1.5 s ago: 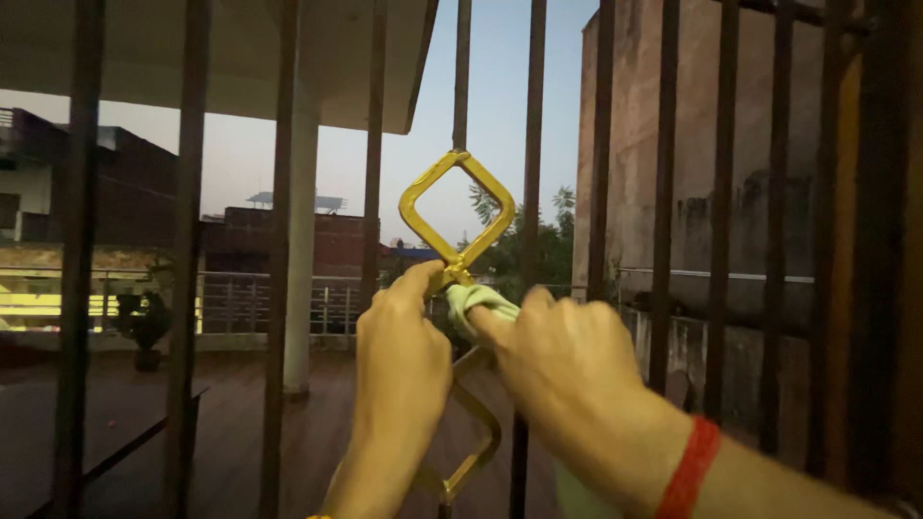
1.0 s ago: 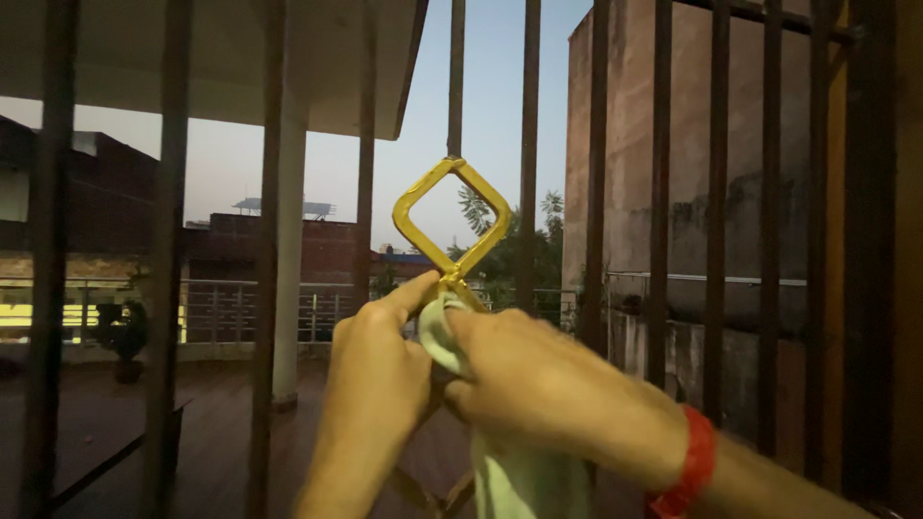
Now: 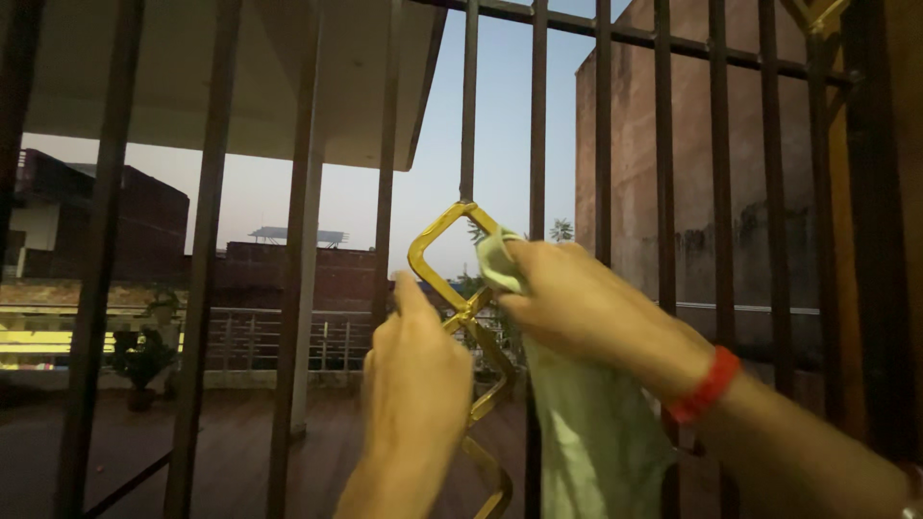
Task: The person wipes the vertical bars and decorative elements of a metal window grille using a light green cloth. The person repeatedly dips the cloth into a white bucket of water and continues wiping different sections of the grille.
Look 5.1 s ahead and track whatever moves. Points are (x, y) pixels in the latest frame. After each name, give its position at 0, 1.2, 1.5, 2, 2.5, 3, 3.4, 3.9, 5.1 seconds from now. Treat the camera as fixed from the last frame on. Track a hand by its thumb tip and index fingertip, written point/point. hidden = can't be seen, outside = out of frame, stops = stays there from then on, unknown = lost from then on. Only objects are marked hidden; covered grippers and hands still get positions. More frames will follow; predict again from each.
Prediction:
light green cloth: (584, 404) (560, 430) (516, 396) (546, 463) (550, 450) (511, 457) (540, 433) (504, 439) (518, 295)
left hand: (431, 332)/(399, 275) (436, 327)/(403, 247) (434, 322)/(406, 251) (433, 324)/(401, 254) (431, 323)/(405, 243) (433, 323)/(409, 245) (427, 326)/(398, 247) (427, 326)/(396, 247) (475, 371)/(453, 317)
right hand: (510, 293)/(499, 273) (506, 342)/(489, 303) (493, 284)/(499, 237) (491, 323)/(523, 311) (470, 327)/(496, 311) (482, 340)/(496, 323) (481, 330)/(494, 297) (456, 325)/(481, 316) (501, 315)/(516, 310)

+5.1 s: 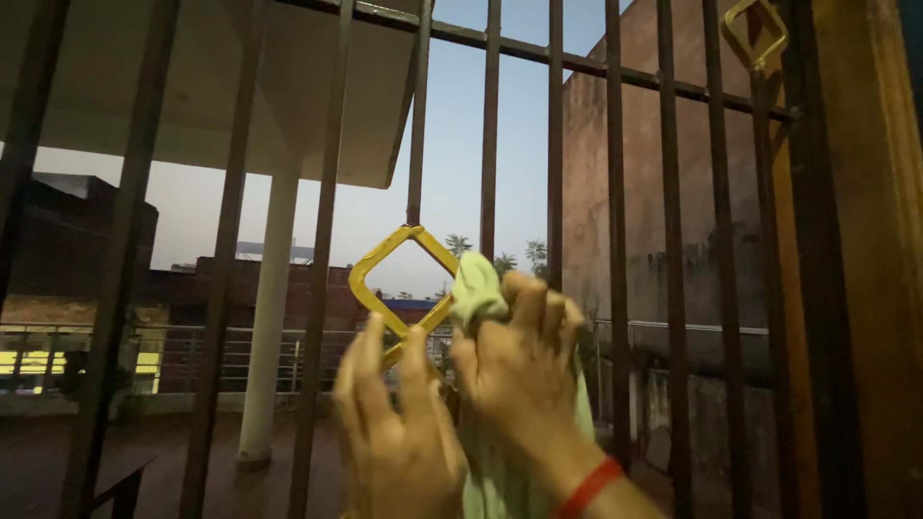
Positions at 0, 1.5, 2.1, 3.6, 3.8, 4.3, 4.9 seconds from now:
light green cloth: (479, 310) (503, 414) (476, 458) (305, 411) (295, 325) (335, 224) (330, 237)
left hand: (432, 386)/(410, 332) (443, 299)/(432, 301) (430, 321)/(418, 323) (191, 348)/(199, 354) (272, 259)/(284, 224) (349, 252)/(306, 175) (343, 274)/(302, 197)
right hand: (461, 330)/(478, 325) (477, 287)/(496, 279) (460, 314)/(480, 309) (394, 364)/(422, 386) (403, 215)/(400, 224) (358, 220)/(367, 177) (367, 228)/(386, 229)

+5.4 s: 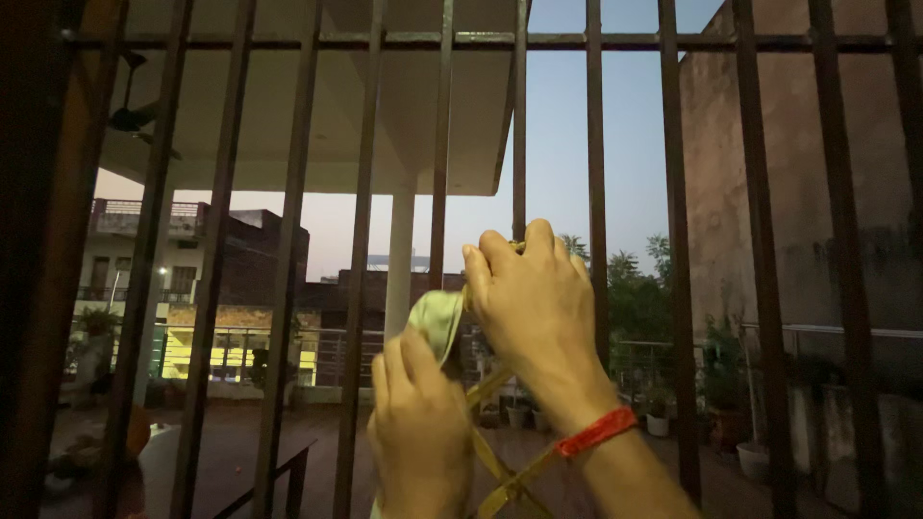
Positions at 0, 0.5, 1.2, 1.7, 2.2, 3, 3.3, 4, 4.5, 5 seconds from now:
light green cloth: (436, 320) (443, 337) (417, 390) (454, 397) (461, 404) (415, 289) (400, 261) (404, 396) (365, 336) (391, 399)
left hand: (442, 380)/(414, 329) (457, 365)/(432, 363) (433, 414)/(410, 407) (466, 417)/(458, 424) (479, 434)/(458, 427) (427, 324)/(399, 302) (416, 307)/(387, 265) (411, 438)/(393, 420) (384, 334)/(331, 298) (378, 228)/(327, 211)
right hand: (472, 252)/(489, 254) (476, 249)/(493, 248) (457, 243)/(476, 245) (492, 250)/(508, 247) (482, 335)/(491, 311) (467, 361)/(466, 292) (433, 276)/(410, 221) (411, 362)/(392, 339) (385, 356)/(357, 280) (420, 311)/(396, 255)

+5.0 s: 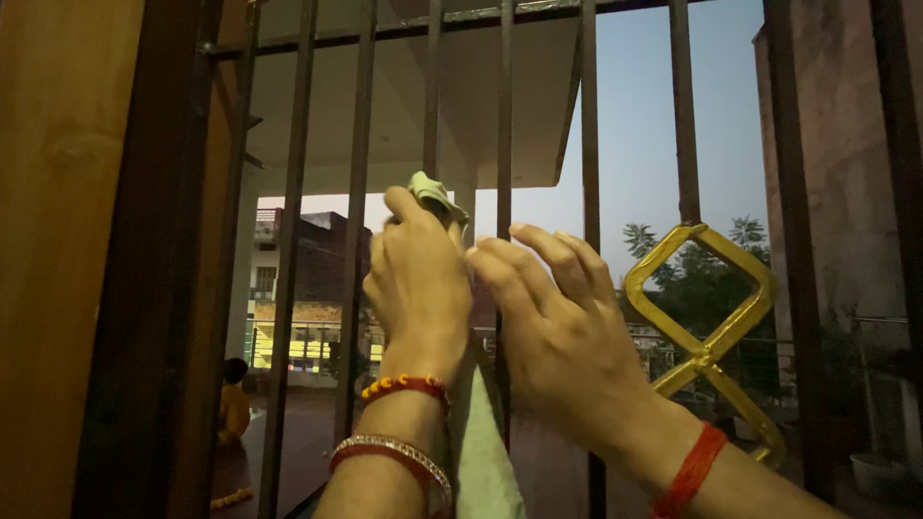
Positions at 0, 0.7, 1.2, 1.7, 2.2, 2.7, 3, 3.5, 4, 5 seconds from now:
light green cloth: (476, 396) (469, 447) (464, 464) (479, 483) (427, 306) (425, 305) (436, 336) (437, 295) (427, 395) (372, 348)
left hand: (458, 224)/(409, 209) (432, 290)/(419, 291) (432, 314)/(429, 333) (441, 323)/(444, 341) (449, 328)/(449, 348) (444, 332)/(445, 349) (446, 367)/(445, 393) (440, 310)/(420, 295) (384, 212)/(368, 210) (378, 374)/(364, 362)
right hand: (509, 307)/(485, 250) (471, 282)/(435, 213) (449, 295)/(410, 249) (449, 296)/(425, 267) (453, 307)/(431, 274) (452, 306)/(429, 275) (458, 312)/(433, 277) (468, 299)/(437, 262) (493, 310)/(455, 268) (402, 335)/(378, 277)

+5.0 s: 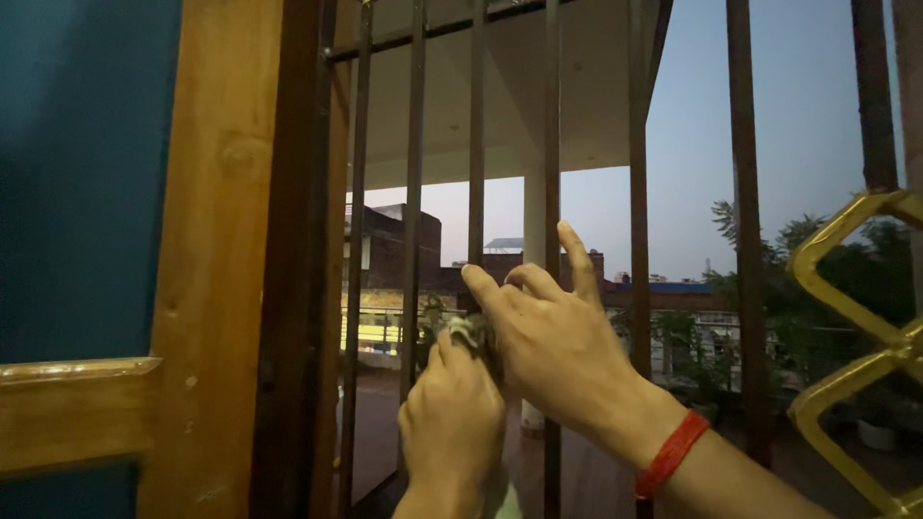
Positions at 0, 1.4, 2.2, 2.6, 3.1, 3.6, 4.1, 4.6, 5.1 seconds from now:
light green cloth: (466, 334) (464, 399) (436, 325) (456, 425) (462, 375) (440, 425) (446, 413) (459, 431) (481, 460)
left hand: (473, 358)/(459, 347) (445, 237)/(411, 245) (454, 337)/(413, 339) (415, 311)/(403, 334) (380, 299)/(379, 294) (399, 377)/(365, 328) (405, 380)/(380, 382) (410, 369)/(387, 382) (411, 371)/(399, 363)
right hand: (497, 322)/(473, 267) (487, 348)/(472, 299) (488, 351)/(474, 320) (459, 396)/(469, 371) (493, 288)/(477, 256) (429, 348)/(416, 279) (452, 322)/(433, 280) (443, 334)/(434, 306) (439, 381)/(433, 363)

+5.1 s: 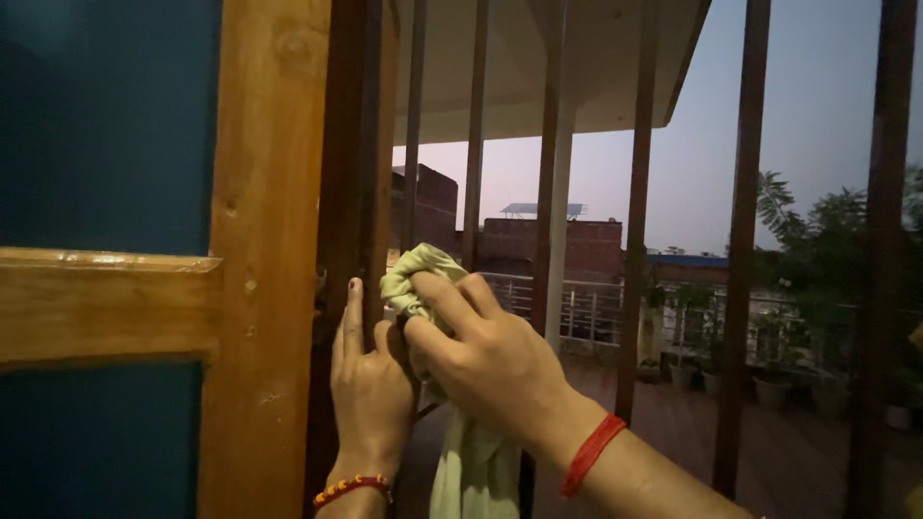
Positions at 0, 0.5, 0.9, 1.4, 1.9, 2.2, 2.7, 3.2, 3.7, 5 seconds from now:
light green cloth: (464, 425) (449, 433) (443, 447) (456, 424) (487, 404) (499, 483) (564, 485) (617, 492) outside outside
left hand: (404, 333)/(392, 325) (395, 337)/(385, 303) (399, 371)/(394, 331) (403, 394)/(398, 403) (421, 351)/(384, 317) (433, 380)/(416, 361) (496, 427)/(469, 407) (565, 391)/(535, 389) (577, 425)/(556, 417) (607, 457)/(587, 465)
right hand: (427, 344)/(421, 326) (411, 352)/(384, 309) (413, 360)/(382, 327) (434, 305)/(392, 279) (447, 287)/(428, 261) (475, 374)/(446, 357) (562, 367)/(523, 342) (592, 395)/(579, 307) (602, 415)/(614, 368) (627, 464)/(653, 426)

